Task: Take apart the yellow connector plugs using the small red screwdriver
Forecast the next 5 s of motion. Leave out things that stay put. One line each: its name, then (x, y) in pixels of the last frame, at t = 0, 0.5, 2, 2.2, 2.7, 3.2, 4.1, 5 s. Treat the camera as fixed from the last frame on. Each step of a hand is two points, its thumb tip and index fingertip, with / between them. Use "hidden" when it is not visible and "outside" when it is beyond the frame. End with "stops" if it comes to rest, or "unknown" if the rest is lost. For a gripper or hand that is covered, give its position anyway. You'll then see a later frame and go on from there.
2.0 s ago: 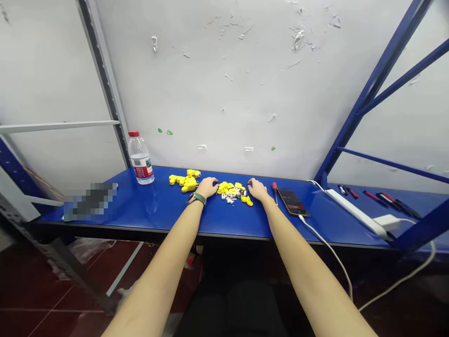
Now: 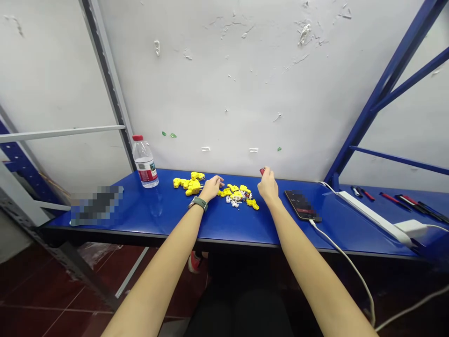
small red screwdriver: (263, 173) (263, 177) hidden (276, 189) stops
left hand: (219, 180)/(223, 182) (220, 186)/(225, 184) (220, 177)/(221, 182) (219, 177)/(219, 184) (226, 179)/(226, 179) (230, 177)/(231, 176) (213, 184)/(219, 180) (220, 184)/(221, 182)
right hand: (265, 181)/(264, 169) (262, 181)/(262, 177) (263, 186)/(262, 181) (254, 185)/(253, 179) (251, 188)/(250, 184) stops

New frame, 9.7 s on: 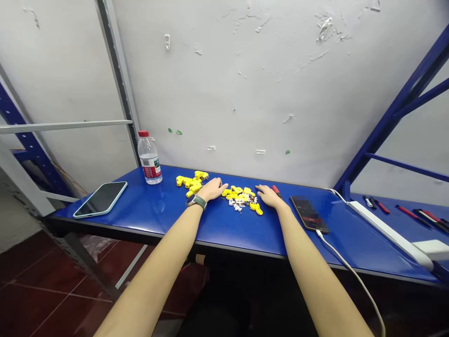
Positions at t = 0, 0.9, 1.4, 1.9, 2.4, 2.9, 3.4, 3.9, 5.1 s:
yellow plug shell piece: (247, 190) (247, 190) (247, 190) (247, 191) (254, 180) (251, 183) (247, 188) stops
left hand: (227, 184)/(222, 189) (224, 186)/(221, 190) (222, 186)/(222, 189) (231, 186)/(233, 188) (235, 188)/(238, 189) (236, 185)/(238, 189) (237, 185)/(244, 186) (234, 186)/(240, 187) (235, 187)/(237, 187)
right hand: (259, 192)/(255, 187) (260, 192)/(255, 188) (256, 187)/(253, 189) (249, 193)/(251, 195) (256, 184)/(256, 185) (255, 185)/(253, 187) (258, 189)/(251, 187) (259, 190)/(255, 189) (257, 193)/(254, 192)

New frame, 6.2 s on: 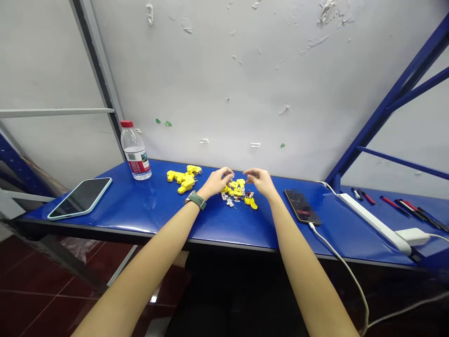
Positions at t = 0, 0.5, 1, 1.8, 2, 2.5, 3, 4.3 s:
left hand: (233, 175)/(233, 177) (232, 178)/(228, 179) (229, 175)/(230, 176) (225, 176)/(229, 177) (227, 178)/(230, 179) (226, 180)/(229, 180) (225, 164)/(229, 175) (238, 177)/(233, 182)
right hand: (247, 176)/(243, 175) (247, 188)/(238, 190) (239, 200)/(237, 201) (238, 194)/(236, 198) (240, 190)/(238, 194) (236, 195)/(232, 196) (235, 193)/(233, 194) (234, 178)/(236, 173)

